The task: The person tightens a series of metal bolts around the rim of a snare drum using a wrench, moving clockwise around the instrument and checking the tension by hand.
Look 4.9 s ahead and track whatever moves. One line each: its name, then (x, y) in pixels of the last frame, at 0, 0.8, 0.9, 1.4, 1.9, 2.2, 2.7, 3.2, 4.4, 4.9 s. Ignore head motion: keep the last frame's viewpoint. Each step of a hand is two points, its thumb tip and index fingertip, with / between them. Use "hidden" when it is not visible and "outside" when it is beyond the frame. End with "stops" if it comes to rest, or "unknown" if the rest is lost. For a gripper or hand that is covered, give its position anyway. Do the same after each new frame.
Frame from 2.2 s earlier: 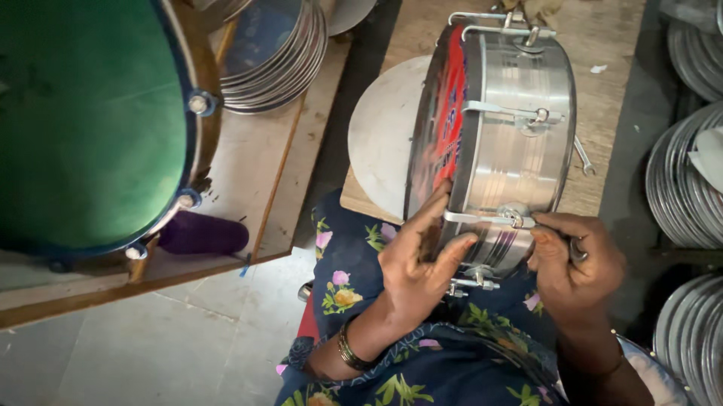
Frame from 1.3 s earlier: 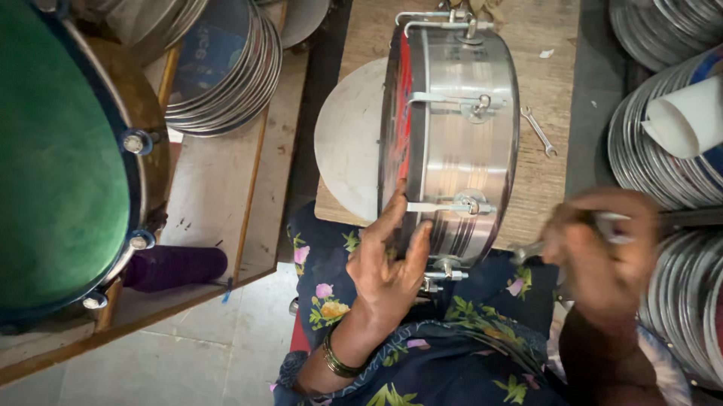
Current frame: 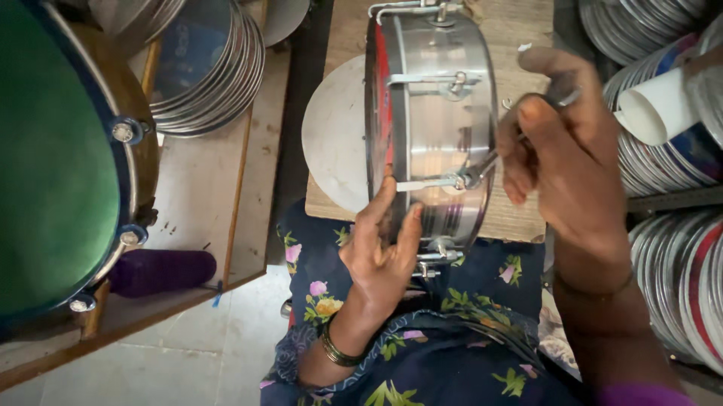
large open-ended steel wrench: (517, 133) (493, 220) (493, 217) (504, 144) (502, 233) (528, 165) (552, 205) (520, 235) (537, 234) (528, 162)
left hand: (416, 207)/(387, 182) (406, 203)/(376, 180) (407, 202)/(377, 180) (421, 217)/(396, 188) (417, 210)/(389, 184) (420, 213)/(395, 185) (421, 209)/(394, 181) (430, 213)/(399, 186) (431, 221)/(408, 194) (433, 220)/(411, 193)
right hand: (530, 104)/(524, 70) (489, 242)/(501, 234) (509, 265)/(498, 248) (515, 93)/(499, 65) (517, 274)/(500, 252) (547, 139)/(556, 116) (572, 217)/(597, 199) (481, 252)/(496, 240) (550, 235)/(581, 223) (536, 123)/(536, 107)

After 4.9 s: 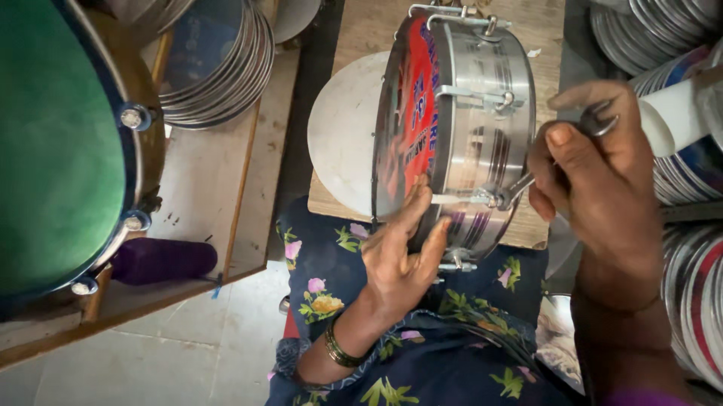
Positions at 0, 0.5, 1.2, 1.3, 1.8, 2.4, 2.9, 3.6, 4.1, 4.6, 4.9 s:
steel snare drum with red printed head: (454, 140) (454, 131) (456, 134) (454, 135) (457, 127) (458, 128) (456, 125) (451, 127) (446, 149) (437, 173) (439, 170)
large open-ended steel wrench: (547, 161) (547, 233) (552, 157) (560, 160) (551, 232) (553, 150) (551, 211) (566, 172) (538, 224) (521, 273) (616, 287)
left hand: (443, 218)/(422, 190) (439, 213)/(414, 182) (443, 214)/(418, 180) (441, 211)/(413, 177) (442, 208)/(415, 172) (443, 208)/(416, 174) (437, 200)/(409, 166) (438, 212)/(409, 176) (438, 240)/(374, 188) (422, 225)/(377, 171) (414, 224)/(375, 174)
right hand: (558, 121)/(559, 104) (552, 241)/(595, 241) (561, 112)/(561, 97) (591, 122)/(594, 95) (529, 243)/(586, 235) (553, 113)/(562, 98) (549, 223)/(583, 210) (573, 142)/(594, 131) (528, 210)/(550, 194) (510, 273)/(529, 257) (621, 298)/(678, 290)

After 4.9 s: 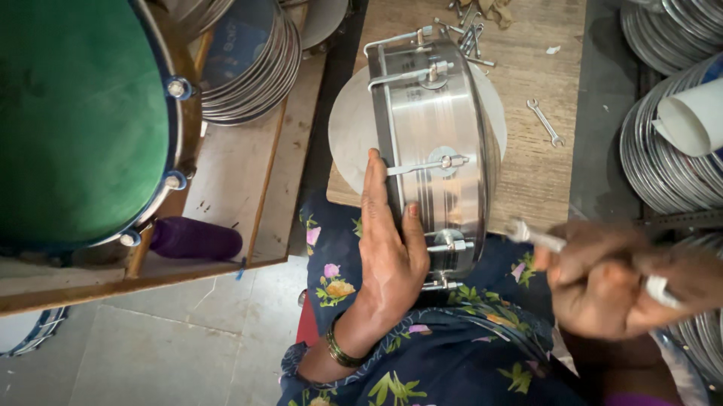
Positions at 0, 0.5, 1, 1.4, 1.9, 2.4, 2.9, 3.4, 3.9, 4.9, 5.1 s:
steel snare drum with red printed head: (430, 156) (438, 151) (439, 151) (443, 151) (449, 149) (449, 152) (451, 152) (447, 151) stops
large open-ended steel wrench: (590, 261) (521, 217) (547, 125) (542, 201) (571, 193) (506, 132) (530, 220) (562, 140) (538, 159) (521, 145) (507, 135)
left hand: (408, 207)/(372, 157) (421, 224)/(393, 174) (422, 228)/(399, 175) (424, 230)/(404, 178) (420, 228)/(400, 180) (424, 229)/(403, 180) (426, 232)/(405, 182) (421, 224)/(398, 174) (428, 230)/(398, 178) stops
right hand: (597, 273)/(643, 259) (496, 242)/(526, 207) (567, 105)/(552, 68) (565, 193)/(527, 180) (584, 199)/(611, 155) (513, 90)/(499, 73) (526, 228)/(527, 220) (581, 113)/(583, 87) (548, 128)/(552, 116) (525, 116)/(524, 96) (521, 100)/(507, 85)

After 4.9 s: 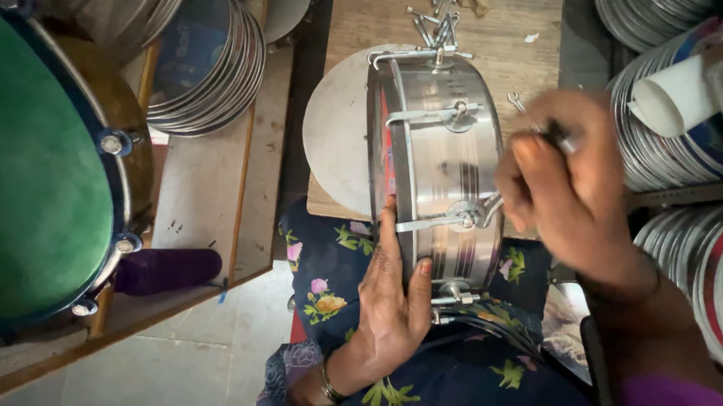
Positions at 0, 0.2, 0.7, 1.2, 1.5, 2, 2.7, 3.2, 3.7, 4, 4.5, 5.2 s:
steel snare drum with red printed head: (436, 175) (436, 178) (436, 182) (430, 183) (426, 179) (429, 179) (428, 179) (418, 193) (425, 185) (430, 184) (435, 178) (438, 181)
large open-ended steel wrench: (521, 176) (505, 163) (532, 255) (556, 263) (566, 259) (573, 265) (533, 214) (576, 220) (516, 260) (537, 207) (600, 235) (541, 191)
left hand: (422, 261)/(381, 209) (421, 260)/(381, 209) (424, 265)/(379, 210) (428, 271)/(393, 218) (428, 271)/(399, 230) (426, 269)/(400, 233) (413, 271)/(385, 220) (403, 273)/(367, 224) (416, 277)/(382, 228) (422, 278)/(393, 227) (422, 268)/(389, 216) (433, 274)/(399, 218)
right hand: (525, 144)/(523, 120) (519, 125)/(503, 107) (526, 285)/(546, 273) (516, 255)/(593, 282) (537, 244)/(603, 270) (540, 287)/(602, 275) (551, 199)/(566, 183) (590, 207)/(604, 176) (548, 292)/(533, 280) (540, 177)/(549, 162) (597, 234)/(581, 218) (540, 161)/(546, 148)

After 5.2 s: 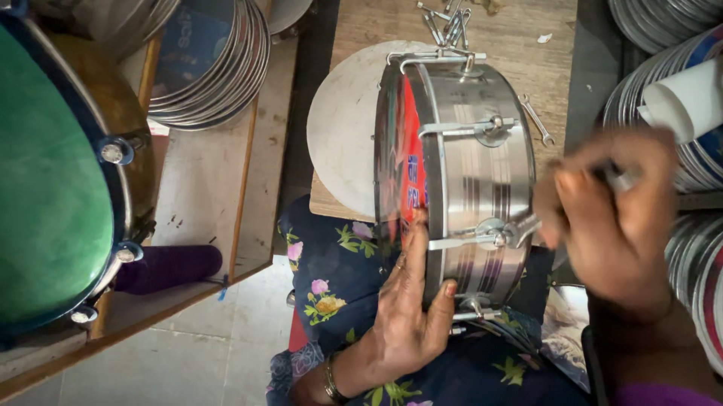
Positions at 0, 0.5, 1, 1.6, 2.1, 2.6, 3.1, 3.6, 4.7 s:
steel snare drum with red printed head: (455, 188) (459, 184) (458, 187) (455, 188) (458, 186) (455, 183) (448, 177) (460, 211) (452, 211)
large open-ended steel wrench: (567, 205) (624, 253) (543, 303) (557, 308) (540, 312) (557, 284) (560, 197) (560, 256) (516, 362)
left hand: (447, 284)/(414, 226) (440, 275)/(403, 217) (445, 284)/(412, 227) (450, 288)/(418, 231) (450, 288)/(422, 233) (445, 288)/(412, 231) (432, 262)/(392, 203) (433, 251)/(365, 174) (419, 289)/(394, 233)
right hand: (569, 174)/(576, 160) (627, 249)/(665, 226) (511, 316)/(529, 319) (529, 323)/(564, 341) (520, 336)/(521, 319) (578, 335)/(559, 311) (566, 177)/(587, 154) (560, 249)/(582, 234) (502, 389)/(517, 389)

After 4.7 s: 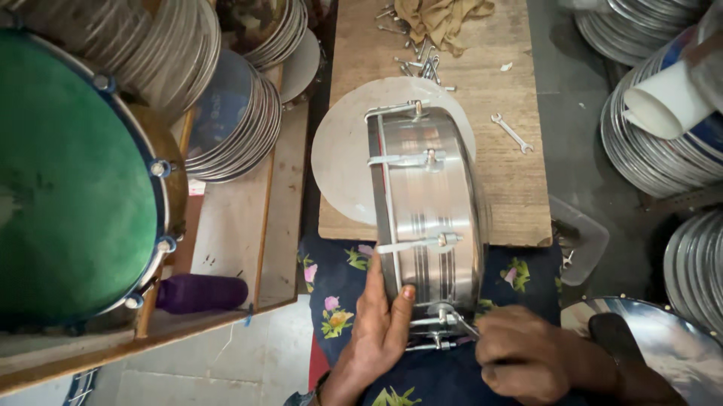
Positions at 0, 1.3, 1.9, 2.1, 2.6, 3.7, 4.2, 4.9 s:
steel snare drum with red printed head: (427, 217) (433, 204) (438, 201) (442, 200) (444, 205) stops
large open-ended steel wrench: (497, 347) (574, 283) (532, 278) (569, 291) (531, 221) (528, 201) (521, 213) (531, 283)
left hand: (405, 287)/(380, 241) (420, 265)/(387, 219) (426, 283)/(393, 238) (429, 283)/(393, 237) (434, 294)/(400, 234) (431, 291)/(394, 233) (433, 297)/(400, 238) (432, 297)/(395, 239)
right hand: (487, 374)/(498, 371) (578, 296)/(600, 286) (546, 307)/(533, 294) (590, 317)/(567, 297) (539, 212)/(545, 188) (544, 183)/(547, 142) (530, 196)/(534, 175) (533, 309)/(516, 291)

